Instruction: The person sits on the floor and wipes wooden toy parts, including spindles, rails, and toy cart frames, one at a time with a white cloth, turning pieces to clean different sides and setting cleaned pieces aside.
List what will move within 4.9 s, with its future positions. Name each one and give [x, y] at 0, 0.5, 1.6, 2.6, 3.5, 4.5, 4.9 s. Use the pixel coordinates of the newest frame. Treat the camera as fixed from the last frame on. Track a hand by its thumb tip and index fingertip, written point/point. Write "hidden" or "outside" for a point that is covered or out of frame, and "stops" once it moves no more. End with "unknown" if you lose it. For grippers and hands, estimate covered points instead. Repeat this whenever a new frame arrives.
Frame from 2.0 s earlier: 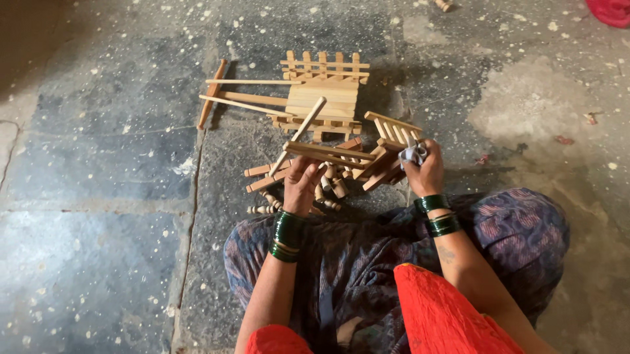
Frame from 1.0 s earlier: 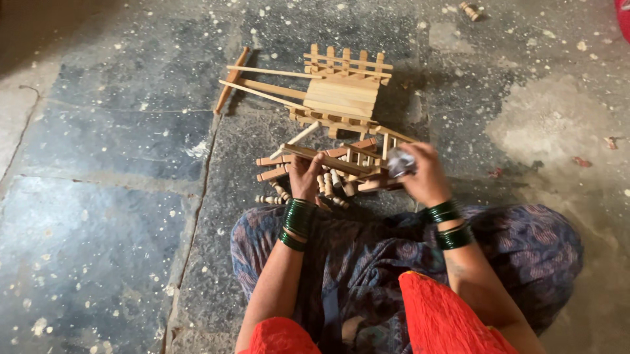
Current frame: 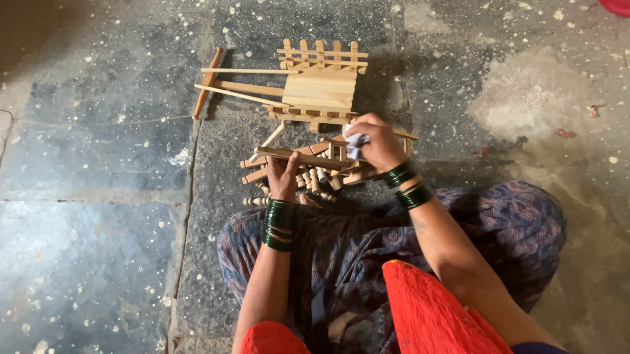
small wooden toy cart: [340, 157] [352, 155] [350, 159] [343, 150] [355, 153] [359, 153] [352, 153]
white cloth: [354, 142] [420, 149] [387, 141] [367, 170] [388, 117] [397, 145] [366, 142]
left hand: [295, 154]/[290, 151] [292, 153]/[287, 151] [289, 157]/[285, 154] [299, 152]/[296, 142] [314, 156]/[313, 145] [321, 160]/[321, 145] [319, 161]/[317, 148]
right hand: [353, 143]/[345, 138] [420, 147]/[417, 140] [395, 143]/[384, 128] [380, 175]/[364, 155] [390, 122]/[388, 105] [401, 147]/[401, 136] [366, 149]/[366, 142]

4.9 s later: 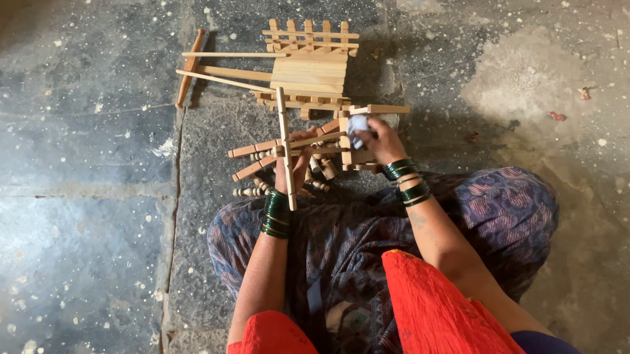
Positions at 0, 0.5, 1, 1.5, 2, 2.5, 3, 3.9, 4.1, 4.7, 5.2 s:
white cloth: [358, 129] [378, 147] [345, 131] [371, 133] [368, 147] [355, 156] [374, 150] [378, 145] [355, 133] [360, 140] [366, 154]
left hand: [310, 149]/[309, 136] [314, 150]/[315, 139] [312, 148]/[311, 137] [314, 150]/[314, 139] [314, 150]/[315, 138] [314, 151]/[314, 139] [316, 151]/[318, 140] stops
right hand: [358, 136]/[358, 129] [381, 153]/[378, 149] [352, 145]/[349, 141] [378, 134]/[372, 122] [368, 154]/[366, 148] [361, 156]/[356, 152] [375, 155]/[371, 148] [376, 145]/[371, 139] [356, 152]/[352, 145] [354, 145]/[352, 132] [366, 148]/[361, 141]

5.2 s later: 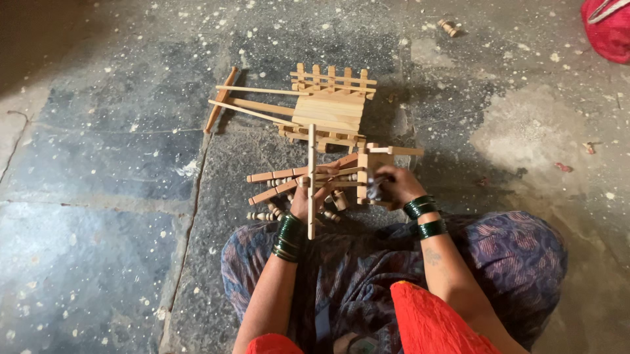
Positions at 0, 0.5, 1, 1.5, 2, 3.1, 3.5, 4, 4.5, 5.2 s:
small wooden toy cart: [362, 174] [366, 177] [365, 178] [371, 180] [367, 179] [373, 179] [415, 149] [436, 152] stops
white cloth: [376, 189] [404, 147] [395, 151] [420, 156] [384, 161] [396, 150] [462, 137] [460, 159] [462, 122] [340, 180]
grooved wooden rail: [282, 188] [282, 188] [282, 188] [282, 188] [282, 188] [282, 188] [282, 188] [282, 188] [282, 188] [297, 182]
left hand: [332, 185]/[335, 173] [328, 187]/[331, 177] [328, 189]/[331, 179] [336, 191]/[337, 181] [333, 192]/[335, 182] [336, 193]/[342, 174] [342, 184]/[342, 165] [342, 185]/[345, 172] [344, 185]/[348, 173] [333, 184]/[335, 173]
right hand: [376, 183]/[372, 177] [426, 156]/[411, 140] [408, 160]/[396, 147] [420, 150]/[422, 145] [383, 158]/[381, 149] [396, 161]/[402, 149] [448, 130]/[456, 131] [455, 138]/[465, 144] [456, 115]/[467, 112] [344, 175]/[333, 162]

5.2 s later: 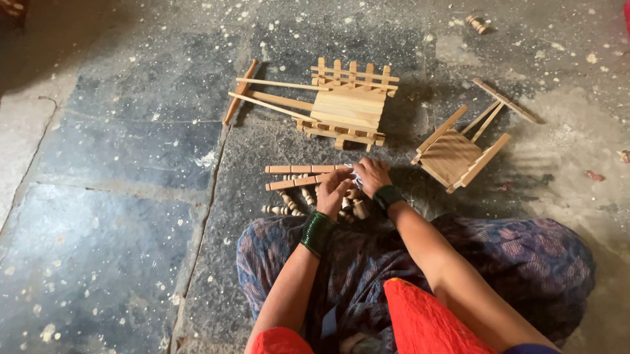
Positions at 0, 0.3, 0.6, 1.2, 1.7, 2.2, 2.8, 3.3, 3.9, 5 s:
white cloth: [355, 177] [380, 173] [375, 180] [334, 188] [344, 198] [376, 196] [379, 202] [336, 201] [371, 206] [368, 179]
grooved wooden rail: [317, 179] [335, 155] [343, 174] [356, 188] [357, 189] [350, 191] [355, 192] [353, 192] [354, 200] [399, 104]
left hand: [348, 181]/[350, 170] [314, 169]/[308, 164] [312, 169]/[297, 156] [298, 166]/[308, 190] [310, 164]/[326, 186] [317, 169]/[334, 181] [318, 172]/[332, 185] [312, 168]/[328, 182] [320, 171]/[338, 190] [330, 165]/[340, 158]
right hand: [359, 173]/[349, 159] [386, 174]/[380, 150] [379, 181]/[374, 162] [327, 193]/[331, 181] [334, 199]/[339, 183] [363, 195]/[367, 183] [365, 198]/[368, 190] [329, 215]/[328, 202] [358, 206]/[365, 200] [357, 167]/[359, 172]

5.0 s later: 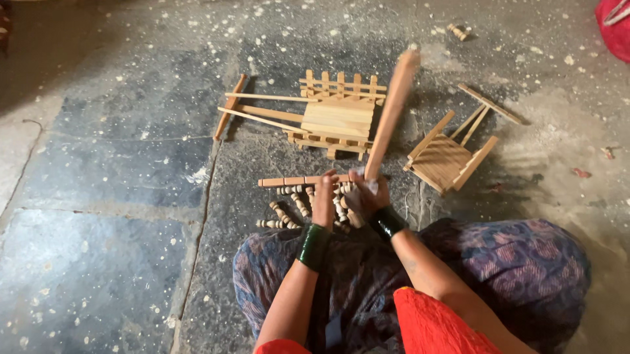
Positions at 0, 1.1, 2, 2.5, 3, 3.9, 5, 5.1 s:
white cloth: [362, 187] [372, 164] [359, 176] [422, 128] [466, 114] [449, 115] [418, 158] [443, 147]
grooved wooden rail: [390, 116] [400, 104] [404, 111] [414, 139] [420, 151] [422, 143] [417, 157] [423, 162]
left hand: [324, 175]/[333, 168] [366, 199]/[357, 200] [353, 194]/[344, 185] [368, 206]/[370, 204] [359, 198]/[377, 214] [373, 204]/[366, 193] [371, 211]/[363, 200] [374, 217]/[365, 203]
right hand: [351, 175]/[353, 180] [376, 132]/[370, 127] [364, 141]/[360, 149] [448, 84]/[434, 105] [514, 67]/[474, 81] [494, 65]/[466, 74] [437, 119]/[423, 128] [470, 110]/[452, 118]

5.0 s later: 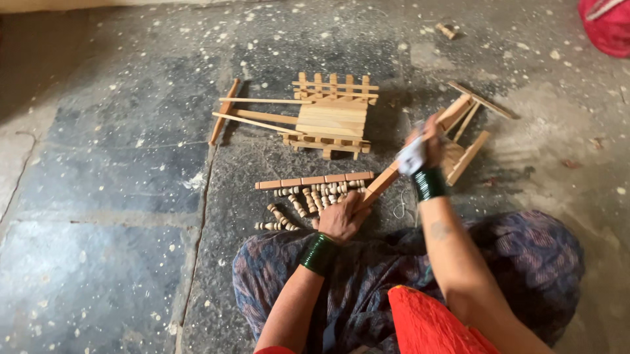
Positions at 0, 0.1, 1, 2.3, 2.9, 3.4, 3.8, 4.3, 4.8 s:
white cloth: [412, 155] [437, 144] [362, 211] [405, 186] [410, 184] [396, 192] [393, 196] [404, 187] [406, 187]
grooved wooden rail: [411, 154] [418, 159] [407, 150] [449, 140] [446, 140] [443, 144] [443, 143] [447, 135] [449, 134]
left hand: [369, 210]/[360, 199] [371, 215]/[363, 202] [355, 218]/[356, 198] [363, 221]/[363, 210] [365, 224]/[365, 212] [365, 225]/[366, 213] stops
right hand: [429, 116]/[416, 126] [461, 106]/[444, 115] [361, 190]/[356, 187] [409, 157]/[413, 159] [420, 155]/[422, 158] [401, 160]/[425, 161] [396, 163]/[398, 170] [414, 157]/[421, 164] [418, 162]/[435, 161]

